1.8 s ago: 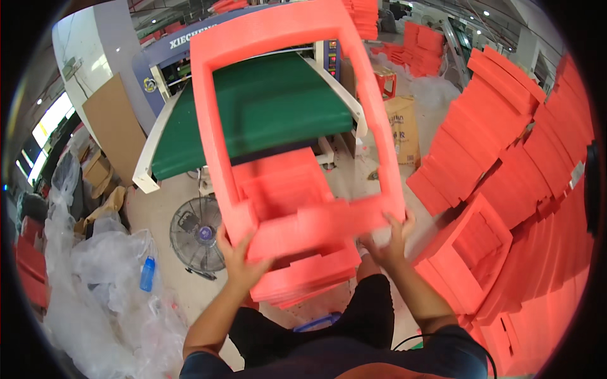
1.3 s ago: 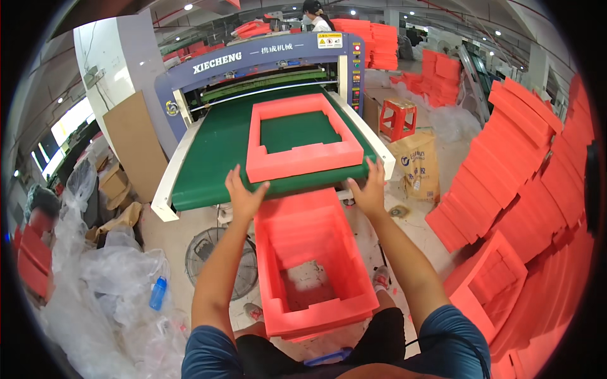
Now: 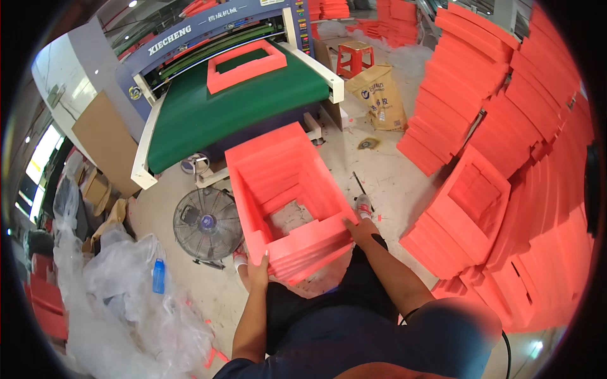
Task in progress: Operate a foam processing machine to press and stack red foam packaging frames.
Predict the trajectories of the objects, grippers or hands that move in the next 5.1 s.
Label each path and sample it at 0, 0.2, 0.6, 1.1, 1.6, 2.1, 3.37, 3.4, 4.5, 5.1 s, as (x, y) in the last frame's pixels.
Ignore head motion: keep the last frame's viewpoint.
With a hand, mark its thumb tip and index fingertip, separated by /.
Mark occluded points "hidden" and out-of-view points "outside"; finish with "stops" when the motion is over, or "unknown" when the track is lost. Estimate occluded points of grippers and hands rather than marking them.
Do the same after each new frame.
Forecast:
right hand: (345, 217)/(351, 211) (346, 218)/(351, 213) (349, 216)/(349, 212) (350, 215)/(348, 213) (351, 216)/(348, 216) (348, 217)/(349, 221) (348, 217)/(349, 218) (348, 217)/(348, 219) (351, 218)/(350, 216) (364, 213)/(362, 213)

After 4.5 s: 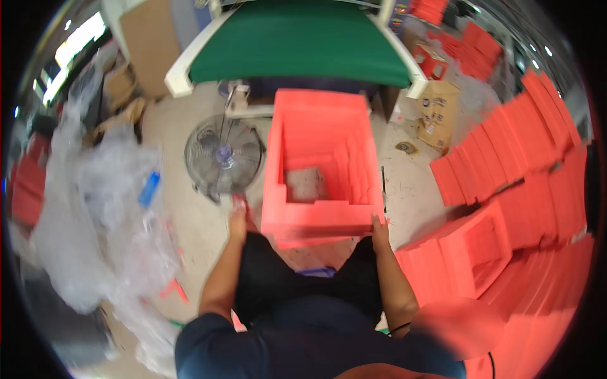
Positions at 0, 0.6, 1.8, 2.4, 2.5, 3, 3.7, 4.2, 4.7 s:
red foam frame: (322, 157) (285, 160) (300, 156) (331, 154) (339, 165) (418, 108) (303, 26) outside outside
left hand: (236, 205)/(245, 206) (235, 218)/(237, 222) (243, 203)/(245, 208) (253, 224)/(245, 215) (256, 227)/(249, 219) (262, 231)/(256, 225) (258, 225)/(250, 222) (258, 221)/(251, 218) (256, 227)/(252, 217)
right hand: (374, 212)/(371, 209) (387, 213)/(384, 212) (394, 217)/(390, 215) (437, 230)/(426, 224) (447, 240)/(434, 233) (480, 234)/(470, 221) (396, 67)/(395, 74) (349, 208)/(362, 188) (342, 240)/(350, 209)

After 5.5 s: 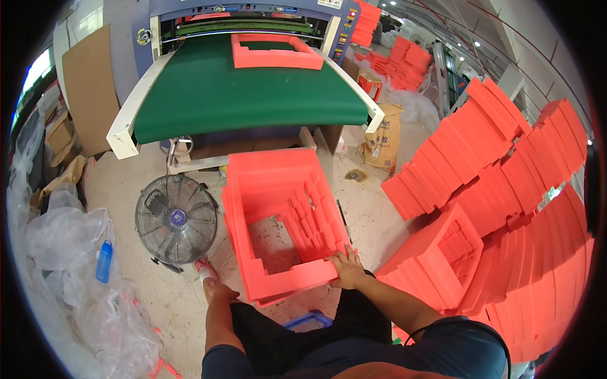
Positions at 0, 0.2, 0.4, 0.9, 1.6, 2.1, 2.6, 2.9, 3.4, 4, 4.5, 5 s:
left hand: (235, 290)/(222, 284) (246, 287)/(223, 278) (229, 288)/(213, 282) (238, 293)/(220, 280) (230, 295)/(218, 277) (235, 294)/(222, 278) (239, 285)/(216, 273) (229, 287)/(216, 281) (239, 300)/(235, 303) (272, 265)/(244, 247) (260, 266)/(232, 258) (261, 268)/(234, 262)

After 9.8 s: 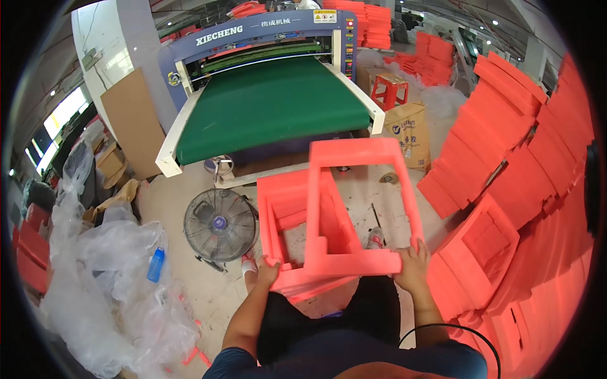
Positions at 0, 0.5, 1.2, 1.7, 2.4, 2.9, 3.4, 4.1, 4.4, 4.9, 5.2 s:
red foam frame: (362, 207) (401, 122) (295, 84) (291, 89) (295, 72) stops
red foam frame: (303, 227) (303, 227) (303, 227) (303, 227) (303, 227) (303, 227) (303, 230) (323, 209) (330, 238) stops
left hand: (278, 262)/(264, 255) (276, 268)/(259, 259) (281, 271)/(262, 262) (281, 268)/(262, 259) (279, 267)/(261, 258) (279, 261)/(269, 258) (270, 270)/(263, 273) (273, 266)/(270, 262) (286, 295)/(279, 277) (279, 295)/(274, 274) (279, 294)/(276, 272)
right hand: (392, 271)/(397, 252) (413, 205)/(429, 180) (330, 117)/(326, 97) (328, 116)/(323, 96) (330, 201)/(335, 182) (345, 284)/(343, 262) (342, 286)/(339, 265) (347, 259)/(348, 229) (356, 279)/(352, 257) (354, 280)/(349, 262) (356, 280)/(349, 262)

